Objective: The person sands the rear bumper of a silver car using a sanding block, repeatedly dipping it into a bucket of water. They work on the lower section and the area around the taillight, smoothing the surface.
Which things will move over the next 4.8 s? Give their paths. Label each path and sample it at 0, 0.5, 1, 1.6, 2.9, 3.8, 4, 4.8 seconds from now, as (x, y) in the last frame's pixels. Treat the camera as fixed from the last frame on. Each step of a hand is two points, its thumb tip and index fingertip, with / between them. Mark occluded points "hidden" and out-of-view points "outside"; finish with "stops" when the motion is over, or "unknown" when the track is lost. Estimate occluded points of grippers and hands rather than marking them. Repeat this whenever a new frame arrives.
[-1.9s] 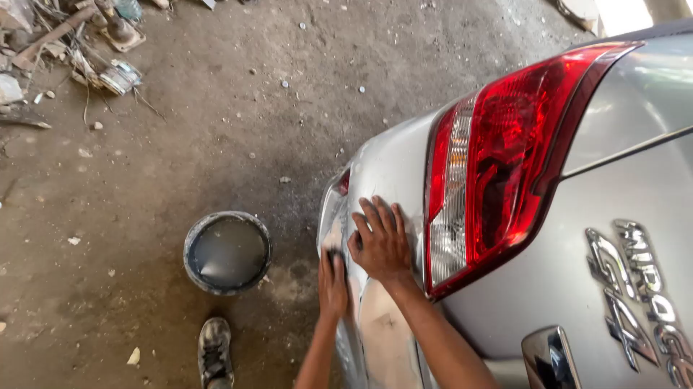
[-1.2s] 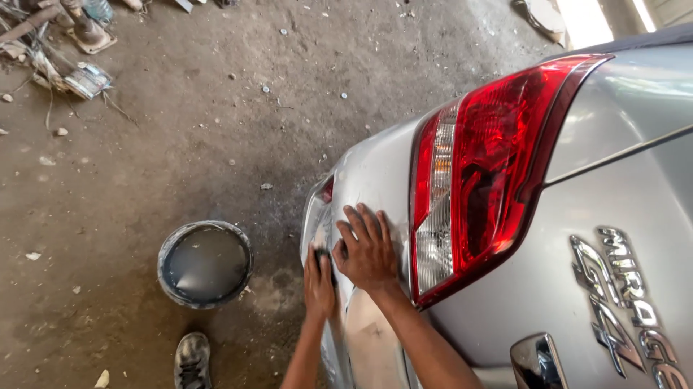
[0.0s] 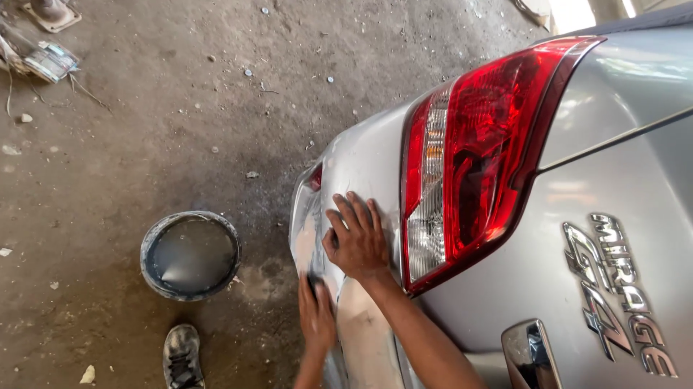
black sanding block: (315, 286) (311, 248) (322, 281) (309, 248) (311, 250) (328, 290) (308, 253) (327, 310)
left hand: (322, 290)/(306, 272) (313, 256)/(300, 242) (330, 277)/(305, 261) (314, 253)/(298, 240) (314, 249)/(296, 239) (333, 281)/(306, 264) (315, 261)/(296, 249) (335, 317)/(310, 296)

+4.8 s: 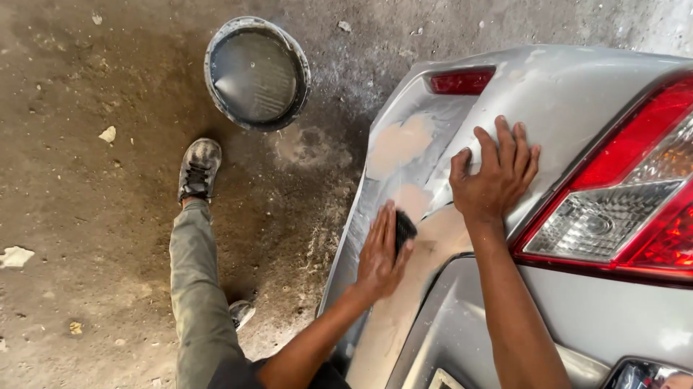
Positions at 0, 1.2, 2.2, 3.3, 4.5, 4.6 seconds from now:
black sanding block: (403, 229) (403, 169) (405, 169) (397, 177) (381, 197) (384, 224)
left hand: (411, 242)/(390, 206) (414, 175)/(391, 146) (412, 172)/(395, 147) (401, 174)/(395, 169) (402, 197)/(378, 180) (402, 216)/(377, 200)

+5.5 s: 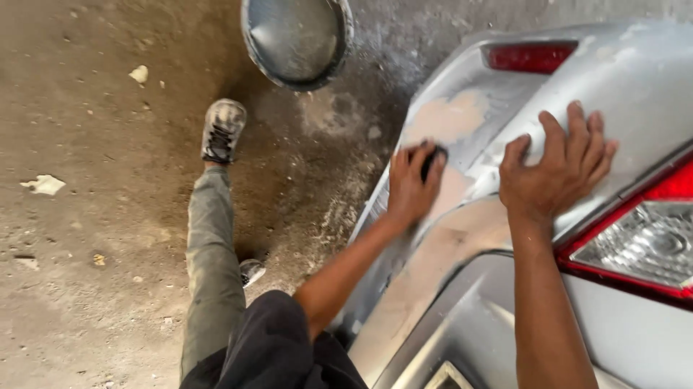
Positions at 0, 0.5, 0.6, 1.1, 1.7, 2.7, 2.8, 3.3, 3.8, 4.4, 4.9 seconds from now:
black sanding block: (432, 163) (427, 197) (431, 179) (434, 174) (434, 158) (416, 190) (427, 158) (431, 203) (434, 160) (441, 195) (438, 176)
left hand: (440, 163)/(429, 144) (444, 201)/(428, 177) (454, 175)/(436, 154) (453, 171)/(439, 161) (447, 173)/(432, 158) (434, 188)/(421, 170) (438, 176)/(424, 161) (444, 204)/(434, 187) (452, 157)/(436, 148) (457, 192)/(443, 174) (449, 179)/(433, 157)

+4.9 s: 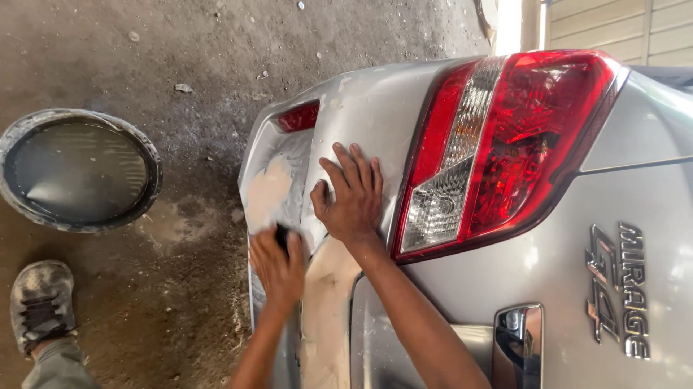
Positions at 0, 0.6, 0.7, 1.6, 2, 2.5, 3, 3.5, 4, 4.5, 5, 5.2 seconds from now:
black sanding block: (285, 240) (289, 246) (285, 242) (287, 201) (283, 207) (290, 288) (283, 250) (287, 208) (279, 283) (316, 185) (321, 156) (320, 156)
left hand: (294, 238)/(273, 226) (295, 248)/(272, 230) (294, 241)/(274, 224) (294, 201)/(271, 182) (292, 209)/(269, 191) (300, 271)/(274, 250) (292, 250)/(271, 228) (297, 208)/(272, 185) (271, 258)/(255, 246) (256, 224)/(265, 208) (313, 260)/(267, 238) (332, 223)/(286, 182)
right hand: (322, 181)/(324, 160) (321, 182)/(322, 161) (323, 180)/(323, 161) (325, 181)/(324, 163) (325, 180)/(323, 162) (327, 180)/(323, 159) (323, 178)/(319, 157) (317, 178)/(317, 159) (293, 220)/(298, 193) (316, 194)/(324, 170) (321, 166)/(340, 138) (322, 164)/(339, 137)

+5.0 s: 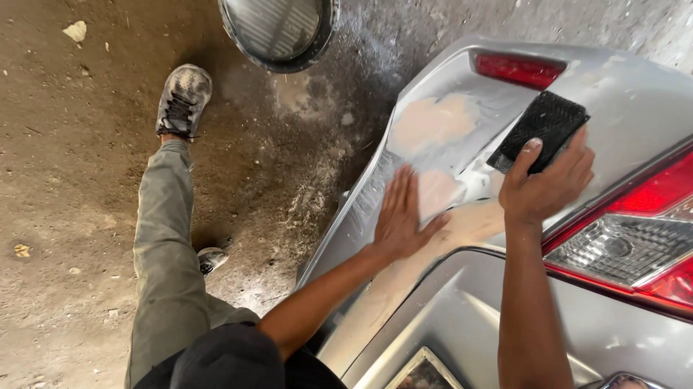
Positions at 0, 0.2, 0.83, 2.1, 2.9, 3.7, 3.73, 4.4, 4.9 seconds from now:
black sanding block: (540, 134) (539, 133) (538, 132) (534, 140) (539, 138) (537, 137) (538, 135) (511, 119) (395, 206)
left hand: (447, 217)/(410, 171) (492, 198)/(471, 133) (450, 255)/(422, 193) (461, 181)/(419, 153) (484, 207)/(466, 151) (447, 238)/(434, 186) (452, 233)/(437, 179) (520, 117)/(508, 90) (412, 208)/(389, 189)
right hand: (534, 143)/(578, 129) (536, 142)/(577, 127) (534, 147)/(577, 127) (529, 153)/(571, 133) (535, 144)/(588, 126) (534, 143)/(582, 126) (534, 143)/(582, 126) (529, 149)/(547, 139) (529, 148)/(533, 144)

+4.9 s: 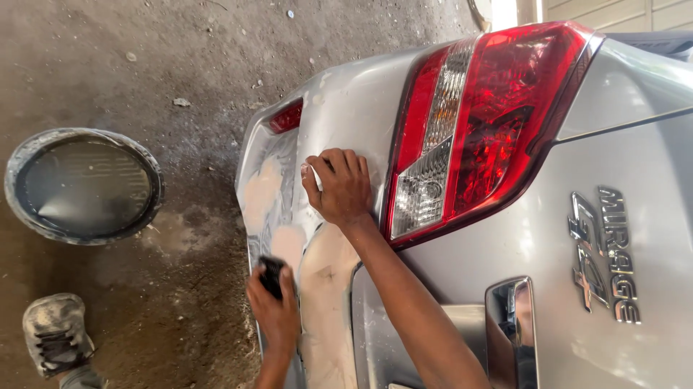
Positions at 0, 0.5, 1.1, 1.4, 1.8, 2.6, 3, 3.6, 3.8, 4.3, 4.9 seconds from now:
black sanding block: (272, 277) (284, 258) (276, 197) (279, 207) (278, 208) (274, 279) (272, 278) (274, 250) (273, 263) (264, 278) (265, 266)
left hand: (284, 269)/(260, 265) (292, 255)/(269, 232) (286, 209)/(262, 190) (291, 213)/(262, 191) (283, 210)/(260, 192) (291, 277)/(261, 255) (289, 271)/(260, 253) (293, 244)/(268, 228) (293, 261)/(269, 243) (279, 267)/(263, 259) (278, 256)/(261, 250)
right hand: (305, 168)/(309, 162) (304, 167)/(311, 161) (303, 169)/(309, 164) (301, 167)/(307, 163) (302, 170)/(307, 164) (310, 164)/(312, 164) (315, 169)/(315, 168) (318, 170)/(318, 169) (319, 175)/(320, 171) (307, 158)/(311, 153) (317, 167)/(319, 164)

